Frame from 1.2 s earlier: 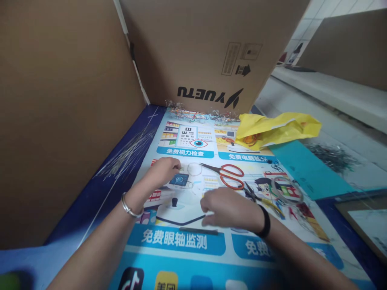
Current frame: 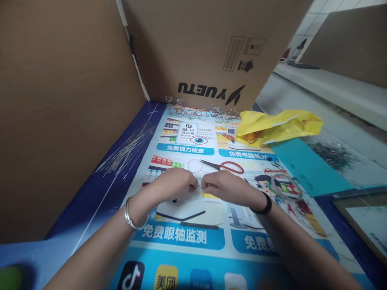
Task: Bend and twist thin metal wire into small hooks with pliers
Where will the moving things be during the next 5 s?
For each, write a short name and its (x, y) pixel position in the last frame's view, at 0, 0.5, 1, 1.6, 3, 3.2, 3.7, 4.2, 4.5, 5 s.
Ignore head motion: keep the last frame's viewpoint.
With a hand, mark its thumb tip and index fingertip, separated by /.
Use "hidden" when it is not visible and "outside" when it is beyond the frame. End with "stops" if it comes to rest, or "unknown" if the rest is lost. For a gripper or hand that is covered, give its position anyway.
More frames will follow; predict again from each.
thin bent wire loop: (198, 185) (201, 192) (202, 177) (198, 173) (188, 180) (188, 180) (189, 182) stops
left hand: (190, 189)/(195, 195) (191, 193)/(191, 201) (193, 180)/(197, 182) (195, 168)/(196, 170) (177, 174)/(179, 177) (175, 175)/(178, 177) (174, 174)/(177, 177) (175, 172)/(175, 175) stops
right hand: (207, 188)/(206, 193) (206, 197)/(208, 201) (209, 179)/(206, 182) (201, 170)/(201, 170) (198, 183)/(200, 187) (197, 186)/(198, 191) (199, 185)/(198, 189) (213, 184)/(216, 191) (213, 187)/(214, 192) (221, 189)/(221, 193)

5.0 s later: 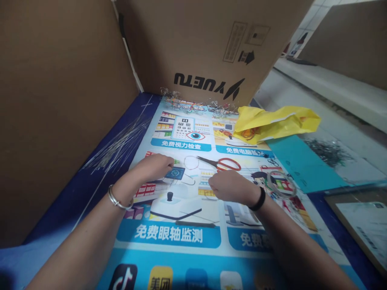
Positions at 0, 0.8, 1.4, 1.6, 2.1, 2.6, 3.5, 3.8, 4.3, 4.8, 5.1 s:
thin bent wire loop: (187, 180) (187, 179) (187, 179) (187, 180) (190, 179) (189, 180) (196, 180) stops
bundle of short dark wires: (195, 224) (195, 224) (195, 224) (195, 224) (195, 224) (184, 227) (194, 230) stops
left hand: (171, 168)/(169, 173) (168, 169)/(167, 173) (163, 171)/(165, 174) (162, 169)/(163, 173) (160, 169)/(162, 171) (160, 169)/(160, 173) (189, 180)/(188, 184) (193, 178)/(193, 180) (191, 176)/(191, 178) stops
right hand: (218, 187)/(218, 191) (221, 190)/(220, 187) (208, 179)/(205, 181) (204, 183)/(196, 183) (205, 191)/(206, 195) (204, 232)/(199, 234) (208, 180)/(207, 185) (210, 175)/(207, 180) (210, 172)/(207, 177) (204, 171)/(198, 175) (204, 170)/(199, 175)

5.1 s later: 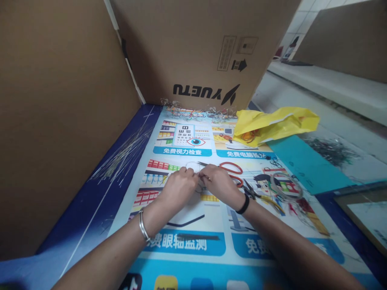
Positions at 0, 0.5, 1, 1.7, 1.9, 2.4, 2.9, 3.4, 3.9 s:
thin bent wire loop: (199, 184) (197, 183) (197, 183) (198, 182) (198, 183) (197, 181) (194, 180) (189, 180) (189, 179)
left hand: (189, 182)/(193, 183) (192, 173)/(196, 176) (198, 172)/(197, 172) (199, 172)/(198, 172) (199, 172)/(198, 171) (192, 165)/(188, 170) (189, 163)/(185, 167) (183, 159)/(182, 163) (184, 158)/(182, 163)
right hand: (205, 176)/(200, 180) (204, 174)/(200, 175) (200, 170)/(201, 169) (200, 170)/(202, 168) (201, 170)/(201, 169) (230, 157)/(228, 164) (256, 202)/(253, 192) (261, 196)/(257, 190) (261, 197)/(254, 184)

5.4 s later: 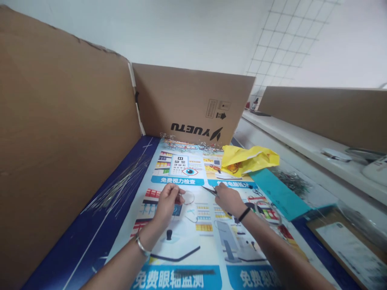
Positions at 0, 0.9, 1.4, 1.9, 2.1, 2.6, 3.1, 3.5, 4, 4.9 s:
thin bent wire loop: (188, 209) (189, 208) (192, 211) (193, 213) (193, 214) (192, 216) (192, 216) (193, 214) stops
yellow-handled pliers: (214, 193) (202, 203) (214, 198) (204, 205) (203, 206) (203, 208) (203, 208) (202, 210) (203, 212) (204, 206)
left hand: (179, 187)/(180, 192) (181, 186)/(182, 185) (187, 189)/(187, 191) (190, 194)/(190, 198) (192, 196)/(192, 200) (193, 199)/(192, 202) (194, 199)/(192, 203) (194, 196)/(193, 202) (195, 197)/(194, 203) (191, 194)/(192, 198)
right hand: (220, 196)/(217, 194) (201, 207)/(200, 203) (211, 200)/(207, 194) (210, 203)/(205, 198) (210, 204)/(204, 199) (208, 205)/(204, 201) (209, 204)/(204, 201) (205, 210)/(206, 208) (202, 215)/(206, 216) (208, 207)/(206, 199)

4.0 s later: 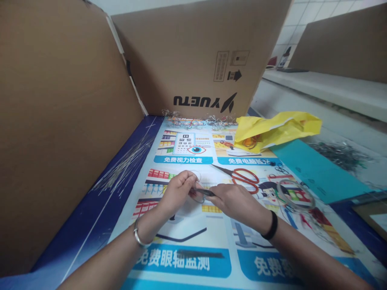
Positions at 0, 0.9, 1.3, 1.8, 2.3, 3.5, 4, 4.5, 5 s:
yellow-handled pliers: (209, 193) (210, 187) (203, 193) (203, 193) (203, 193) (208, 198) (209, 198) (211, 185) (210, 187)
left hand: (197, 177)/(197, 183) (193, 174)/(196, 177) (198, 178)/(200, 179) (200, 179)/(201, 181) (200, 179)/(201, 182) (201, 186)/(207, 191) (203, 187)/(209, 190) (183, 169)/(185, 169) (196, 180)/(200, 176)
right hand: (208, 196)/(213, 197) (215, 187)/(212, 179) (214, 190)/(206, 184) (213, 190)/(207, 184) (213, 190)/(207, 185) (208, 201)/(215, 203) (208, 200)/(211, 204) (208, 187)/(214, 188) (207, 189)/(213, 192)

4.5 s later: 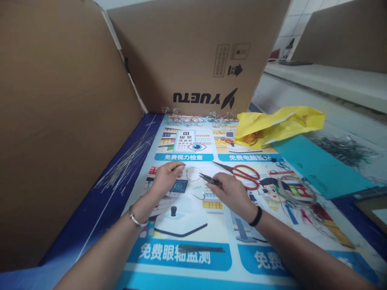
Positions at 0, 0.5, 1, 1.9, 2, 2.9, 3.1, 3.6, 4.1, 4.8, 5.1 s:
yellow-handled pliers: (212, 181) (211, 184) (211, 182) (216, 173) (217, 172) (213, 166) stops
left hand: (184, 166)/(186, 166) (196, 176)/(200, 173) (195, 179)/(199, 171) (184, 171)/(185, 173) (186, 170)/(186, 172) (192, 166)/(192, 168) (193, 168)/(195, 168) (199, 168)/(200, 167) (200, 168)/(199, 168) (199, 169)/(198, 171) (200, 169)/(198, 172)
right hand: (208, 184)/(215, 184) (207, 186)/(214, 189) (208, 184)/(215, 190) (212, 175)/(220, 183) (212, 173)/(220, 182) (209, 167)/(215, 174) (209, 167)/(214, 172) (207, 169)/(212, 174) (208, 168)/(213, 172) stops

